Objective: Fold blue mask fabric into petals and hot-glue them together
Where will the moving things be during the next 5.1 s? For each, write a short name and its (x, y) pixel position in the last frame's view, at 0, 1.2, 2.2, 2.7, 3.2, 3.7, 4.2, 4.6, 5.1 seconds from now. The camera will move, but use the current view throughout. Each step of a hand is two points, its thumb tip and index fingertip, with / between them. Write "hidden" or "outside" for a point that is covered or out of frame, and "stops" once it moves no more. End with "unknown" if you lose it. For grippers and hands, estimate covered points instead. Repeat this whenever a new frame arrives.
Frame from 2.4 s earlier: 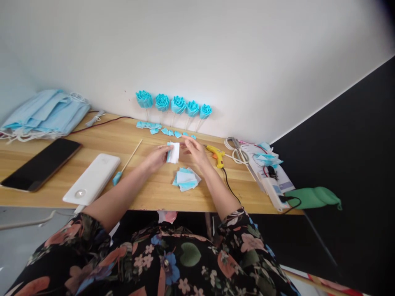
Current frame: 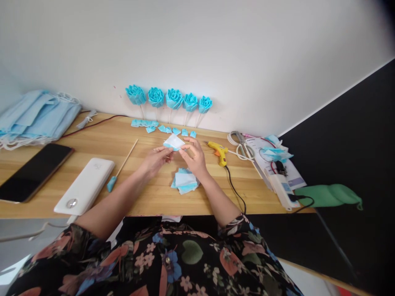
blue and white mask fabric piece: (174, 143) (174, 147) (180, 155) (175, 156) (176, 155) (177, 156) (175, 156) (176, 156) (179, 154)
left hand: (175, 149)/(173, 154) (177, 151)/(171, 156) (179, 155)/(173, 163) (176, 150)/(170, 158) (175, 150)/(173, 156) stops
right hand: (181, 150)/(181, 150) (179, 151)/(180, 136) (180, 151)/(179, 149) (179, 154)/(176, 152) (184, 148)/(177, 145) (184, 146)/(181, 154) (178, 151)/(180, 156) (178, 152)/(180, 155) (182, 149)/(181, 152)

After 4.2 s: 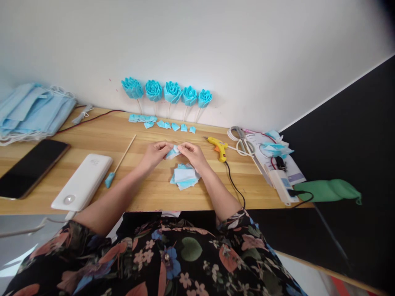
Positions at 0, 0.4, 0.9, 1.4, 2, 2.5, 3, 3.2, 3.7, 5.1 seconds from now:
blue and white mask fabric piece: (173, 151) (175, 151) (178, 149) (173, 140) (175, 140) (177, 142) (179, 144) (180, 143) (178, 146) (179, 150)
right hand: (177, 147)/(178, 152) (177, 148)/(179, 151) (180, 145)/(180, 148) (176, 149)/(178, 145) (182, 145)/(182, 147) (187, 139)/(180, 141) (181, 145)/(183, 149) (182, 143)/(184, 148) (180, 145)/(181, 149) (178, 148)/(180, 151)

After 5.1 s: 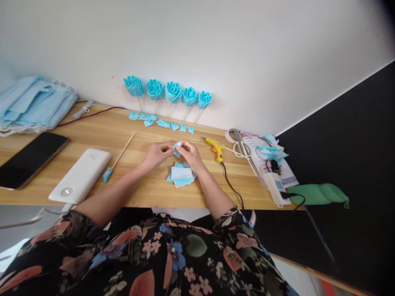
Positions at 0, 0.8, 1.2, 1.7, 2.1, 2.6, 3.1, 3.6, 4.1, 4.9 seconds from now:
blue and white mask fabric piece: (177, 149) (172, 139) (173, 139) (173, 139) (174, 140) (176, 145) stops
yellow hot glue gun: (215, 146) (215, 146) (215, 146) (222, 131) (216, 125) (201, 141) (199, 142) stops
left hand: (175, 149)/(170, 156) (168, 141)/(165, 148) (171, 140)/(166, 149) (172, 141)/(167, 150) (173, 142)/(168, 151) (175, 145)/(170, 154) stops
right hand: (176, 146)/(178, 150) (224, 142)/(221, 145) (215, 155)/(219, 154) (220, 148)/(221, 142) (211, 140)/(208, 137) (207, 144)/(195, 154) (203, 145)/(195, 156) (203, 145)/(196, 155) (203, 145)/(196, 156) (200, 147)/(197, 158)

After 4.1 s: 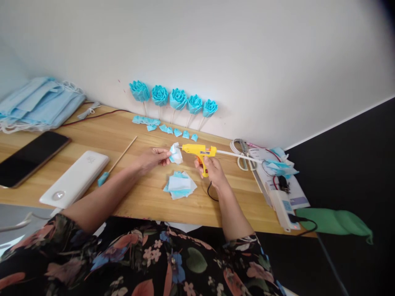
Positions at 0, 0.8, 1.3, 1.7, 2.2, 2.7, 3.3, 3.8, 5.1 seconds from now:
blue and white mask fabric piece: (176, 154) (176, 153) (173, 149) (171, 147) (171, 147) (171, 147) (167, 141) (175, 153) (172, 149)
left hand: (175, 153)/(169, 162) (176, 154)/(170, 162) (171, 149)/(167, 157) (169, 147)/(166, 153) (169, 146)/(165, 153) (168, 146)/(164, 153) (166, 142)/(161, 150) (173, 152)/(167, 160) (170, 148)/(165, 157)

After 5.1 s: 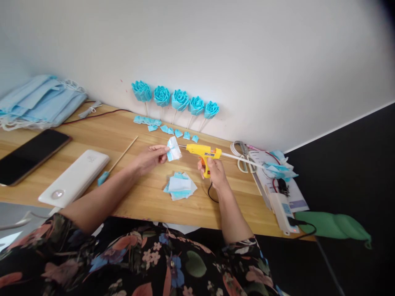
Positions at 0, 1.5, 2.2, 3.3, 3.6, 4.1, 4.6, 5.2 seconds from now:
blue and white mask fabric piece: (173, 150) (169, 141) (170, 143) (174, 149) (175, 150) (174, 150) (169, 145) (173, 148)
yellow hot glue gun: (204, 153) (204, 154) (203, 154) (204, 153) (203, 153) (203, 154) (202, 152) (219, 151)
left hand: (171, 148)/(165, 158) (166, 142)/(160, 153) (166, 143)/(160, 154) (171, 149)/(163, 159) (171, 149)/(164, 159) (171, 150)/(163, 159) (167, 145)/(160, 154) (169, 149)/(161, 157)
right hand: (208, 157)/(199, 168) (207, 158)/(199, 169) (204, 159)/(198, 168) (208, 158)/(197, 167) (205, 157)/(199, 169) (205, 158)/(200, 169) (202, 158)/(195, 158) (225, 154)/(211, 153)

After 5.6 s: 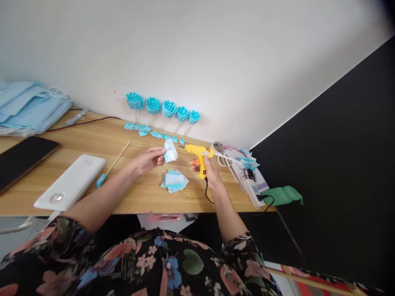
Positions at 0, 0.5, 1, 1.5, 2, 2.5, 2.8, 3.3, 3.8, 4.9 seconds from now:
blue and white mask fabric piece: (170, 150) (170, 152) (169, 152) (168, 151) (161, 142) (163, 143) stops
yellow hot glue gun: (199, 154) (194, 155) (194, 157) (193, 159) (203, 155) (205, 154) (208, 155) (213, 157) (212, 159) (208, 159)
left hand: (167, 150)/(160, 158) (168, 150)/(160, 157) (167, 151)/(167, 153) (166, 150)/(166, 150) (159, 141)/(159, 141) (160, 142)/(159, 144) stops
right hand: (204, 155)/(193, 161) (198, 156)/(189, 166) (195, 162)/(187, 164) (193, 166)/(187, 161) (208, 156)/(199, 157) (206, 156)/(201, 157) (208, 160)/(206, 158) (213, 161)/(210, 159) (214, 160)/(208, 160) (210, 167)/(209, 163)

